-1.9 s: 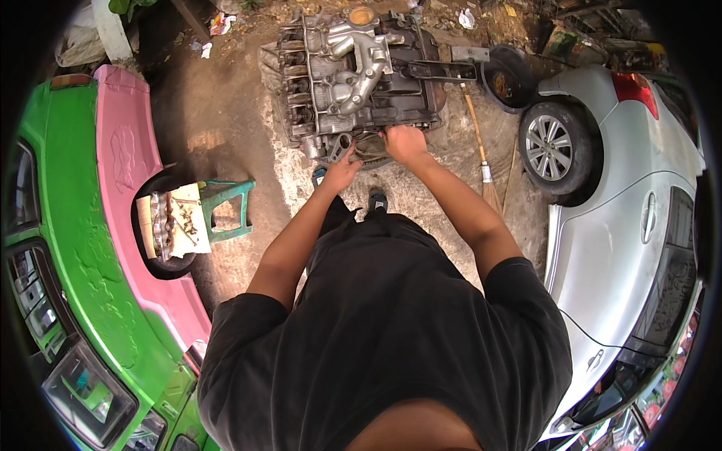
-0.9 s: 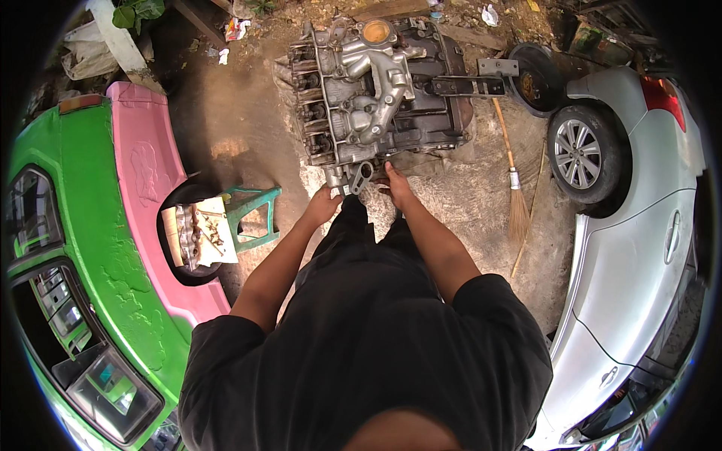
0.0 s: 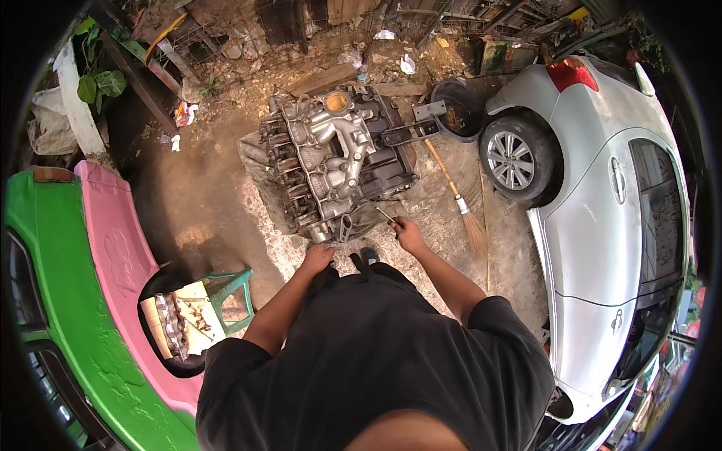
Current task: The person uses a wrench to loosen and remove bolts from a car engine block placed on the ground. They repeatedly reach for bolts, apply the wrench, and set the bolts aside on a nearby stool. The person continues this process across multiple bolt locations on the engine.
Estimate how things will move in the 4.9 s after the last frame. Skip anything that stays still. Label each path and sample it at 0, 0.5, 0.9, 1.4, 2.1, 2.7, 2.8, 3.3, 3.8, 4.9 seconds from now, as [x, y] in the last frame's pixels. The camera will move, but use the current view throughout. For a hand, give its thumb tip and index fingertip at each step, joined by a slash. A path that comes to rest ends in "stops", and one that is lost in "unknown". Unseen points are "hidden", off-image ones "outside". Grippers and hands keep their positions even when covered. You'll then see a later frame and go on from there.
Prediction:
short silver wrench: [386, 215] [371, 213] [365, 207] [362, 206] [364, 211] [360, 222] [369, 223] [367, 209] [367, 204] [357, 215]
left hand: [335, 250]/[330, 246] [349, 237]/[338, 238] [359, 236]/[340, 226] [364, 232]/[345, 211] [347, 253]/[338, 242] [320, 257]/[306, 246] [327, 255]/[314, 244] [357, 238]/[344, 227] [363, 220]/[355, 209] [318, 274]/[311, 255]
right hand: [391, 225]/[392, 225] [381, 214]/[383, 212] [372, 205]/[377, 204] [371, 204]/[377, 204] [365, 210]/[369, 211] [366, 227]/[363, 237] [376, 228]/[374, 236] [379, 209]/[379, 207] [377, 204]/[379, 204] [355, 214]/[353, 212]

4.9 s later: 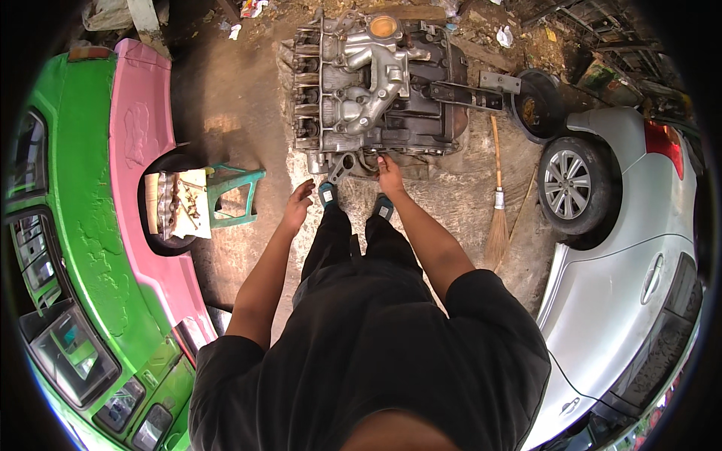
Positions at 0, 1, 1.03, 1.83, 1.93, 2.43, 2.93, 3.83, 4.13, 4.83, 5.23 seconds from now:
short silver wrench: [379, 159] [402, 173] [400, 174] [390, 150] [391, 151] [389, 155] [388, 154] [373, 157] [355, 167] [386, 153] [387, 149]
left hand: [310, 202]/[312, 180] [330, 186]/[341, 169] [333, 186]/[342, 169] [372, 167]/[369, 150] [374, 165]/[371, 149] [375, 168]/[372, 150] [377, 171]/[373, 149] [321, 188]/[323, 174] [319, 189]/[321, 175] [370, 177]/[366, 153] [381, 177]/[373, 148]
right hand: [376, 157]/[377, 154] [408, 189]/[409, 186] [407, 186]/[409, 183] [399, 158]/[402, 155] [400, 158]/[403, 155] [399, 162]/[403, 160] [399, 161]/[402, 160] [372, 156]/[366, 162] [352, 169]/[346, 172] [396, 160]/[401, 159] [395, 157]/[401, 157]

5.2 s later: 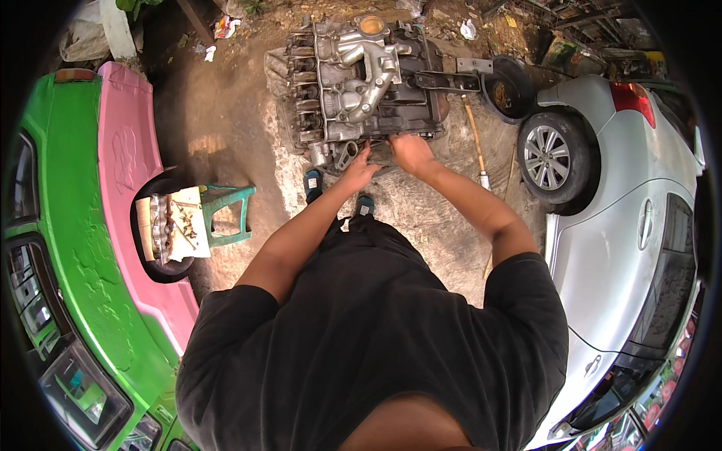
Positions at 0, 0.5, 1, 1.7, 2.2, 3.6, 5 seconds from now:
short silver wrench: [381, 139] [382, 141] [379, 147] [385, 151] [381, 142] [378, 141] [370, 151]
left hand: [378, 167]/[366, 142] [374, 169]/[367, 141] [334, 194]/[330, 173] [358, 181]/[355, 157] [374, 164]/[365, 143] [376, 172]/[366, 141] [351, 180]/[347, 157]
right hand: [390, 145]/[395, 144] [392, 145]/[399, 145] [385, 147]/[390, 148] [398, 154]/[399, 151] [390, 149]/[396, 149] [385, 143]/[395, 145] [369, 150]/[375, 152]

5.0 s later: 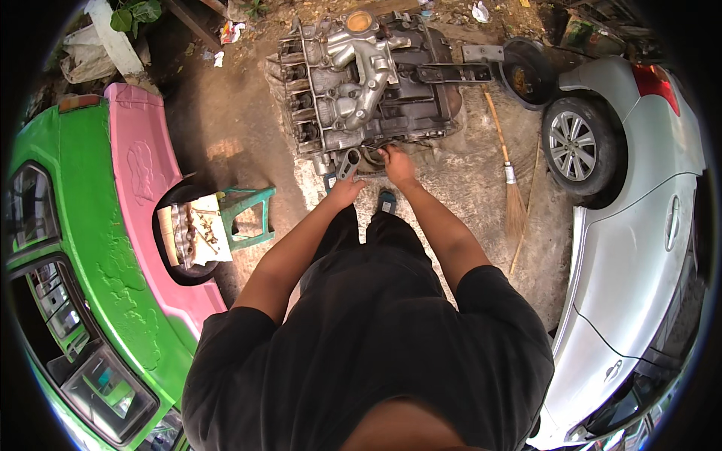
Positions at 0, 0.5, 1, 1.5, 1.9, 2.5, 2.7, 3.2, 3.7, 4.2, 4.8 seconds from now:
short silver wrench: [380, 151] [375, 157] [370, 164] [376, 147] [371, 148] [376, 150] [371, 158] [363, 176] [261, 208] [208, 234] [204, 242]
long silver wrench: [204, 211] [204, 211] [204, 211] [204, 211] [204, 211] [204, 211] [204, 211] [204, 211] [204, 211] [204, 211] [212, 239]
left hand: [362, 184]/[357, 159] [298, 196]/[290, 176] [293, 199]/[288, 177] [315, 191]/[316, 172] [321, 196]/[322, 180] [327, 191]/[329, 176] [316, 200]/[317, 185] [291, 218]/[288, 203] [245, 253]/[233, 244] [225, 275]/[219, 270] [221, 273]/[215, 268]
right hand: [379, 150]/[386, 152] [359, 161]/[351, 163] [377, 168]/[371, 174] [386, 154]/[390, 152] [386, 153]/[386, 150] [385, 153]/[397, 155] [372, 156]/[374, 163] [364, 181]/[366, 186] [278, 207]/[285, 211] [221, 231]/[224, 233] [219, 232]/[223, 228]

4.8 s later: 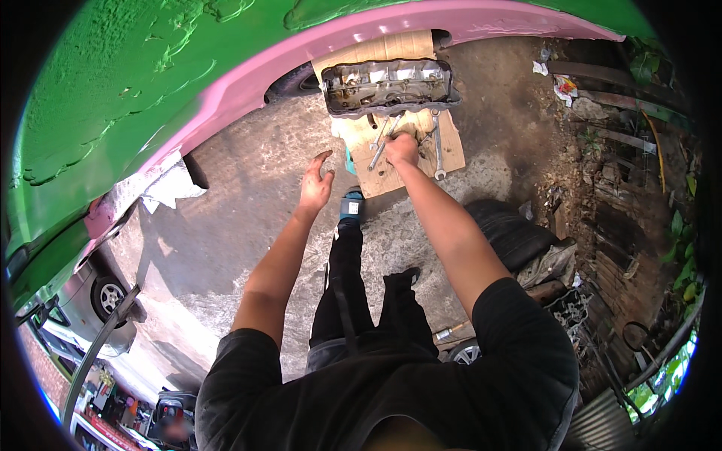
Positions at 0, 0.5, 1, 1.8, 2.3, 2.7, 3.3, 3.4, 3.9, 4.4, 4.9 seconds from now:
long silver wrench: [385, 143] [382, 140] [477, 234] [506, 369] [493, 373] [501, 380] [503, 351] [502, 350] [506, 348] [509, 360] [510, 356]
left hand: [330, 172]/[329, 152] [328, 186]/[328, 165] [360, 214]/[363, 190] [506, 334]/[518, 326] [505, 338]/[515, 331] [506, 337]/[515, 331] [491, 332]/[491, 331] [487, 330]/[488, 328] [486, 324]/[488, 320] [492, 329]/[498, 318] [491, 331]/[499, 316]
right hand: [384, 138]/[390, 143] [384, 129]/[393, 137] [485, 212]/[477, 212] [492, 360]/[491, 352] [488, 360]/[491, 350] [500, 365]/[500, 354] [491, 339]/[491, 332] [490, 338]/[491, 330] [493, 335]/[492, 329] [499, 346]/[500, 337] [499, 348]/[497, 344]

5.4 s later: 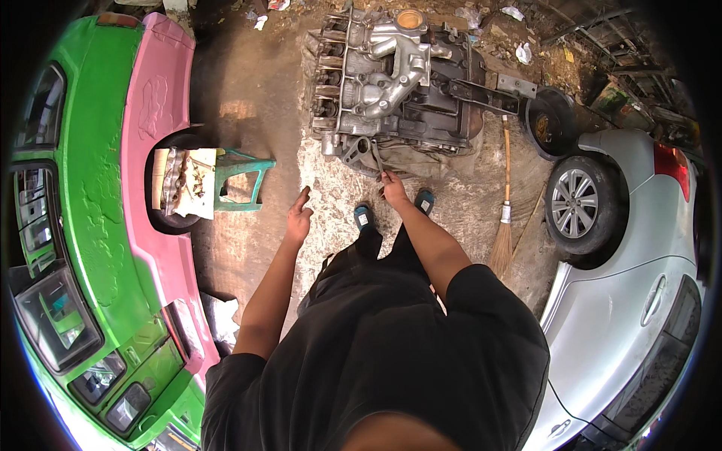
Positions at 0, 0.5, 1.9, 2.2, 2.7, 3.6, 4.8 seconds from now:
long silver wrench: [378, 162] [396, 167] [383, 150] [408, 150] [400, 156] [402, 146] [379, 168]
left hand: [309, 211]/[307, 188] [330, 198]/[335, 176] [367, 153]/[372, 151] [374, 163]/[380, 145] [368, 171]/[369, 150] [371, 160]/[377, 145] [286, 206]/[286, 186]
right hand: [383, 171]/[378, 176] [411, 190]/[411, 187] [402, 156]/[402, 153] [427, 166]/[436, 170] [422, 165]/[429, 167] [418, 150]/[429, 152] [375, 187]/[372, 183]

